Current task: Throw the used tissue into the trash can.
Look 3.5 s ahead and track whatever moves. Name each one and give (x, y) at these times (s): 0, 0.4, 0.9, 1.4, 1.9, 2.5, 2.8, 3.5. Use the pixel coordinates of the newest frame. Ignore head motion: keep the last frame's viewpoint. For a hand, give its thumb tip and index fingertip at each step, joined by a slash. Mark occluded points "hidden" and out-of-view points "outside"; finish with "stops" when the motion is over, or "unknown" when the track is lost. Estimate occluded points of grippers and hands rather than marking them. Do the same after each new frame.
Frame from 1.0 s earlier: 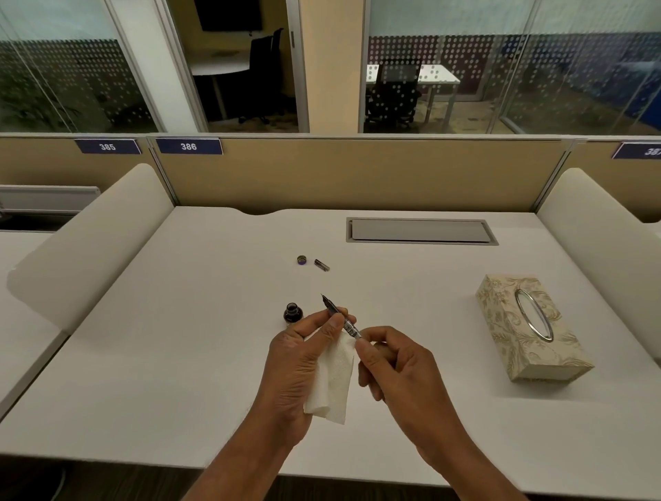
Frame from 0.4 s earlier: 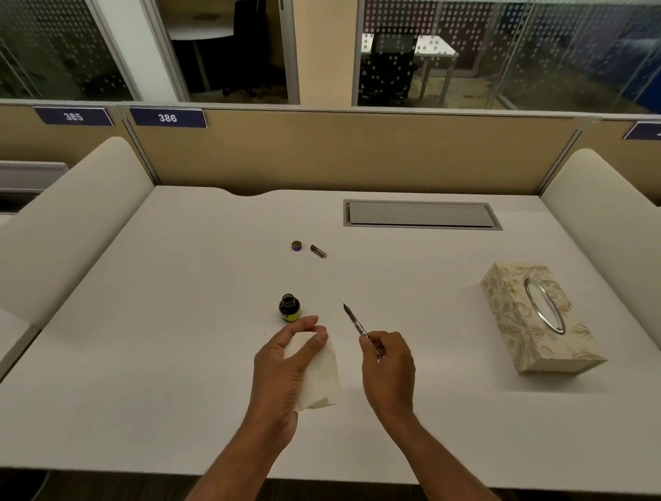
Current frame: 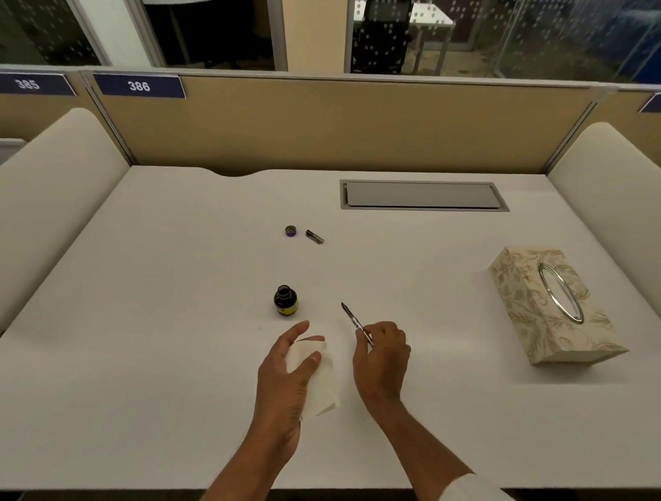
folded white tissue: (317, 378) (319, 379) (326, 378) (358, 374) (451, 422) outside outside outside
left hand: (318, 349)/(308, 320) (320, 353)/(316, 326) (324, 350)/(320, 325) (350, 346)/(345, 320) (447, 385)/(432, 352) outside/(474, 490) outside outside
right hand: (361, 338)/(362, 336) (365, 339)/(364, 338) (362, 340)/(368, 333) (380, 350)/(379, 341) (455, 414)/(453, 390) outside outside outside

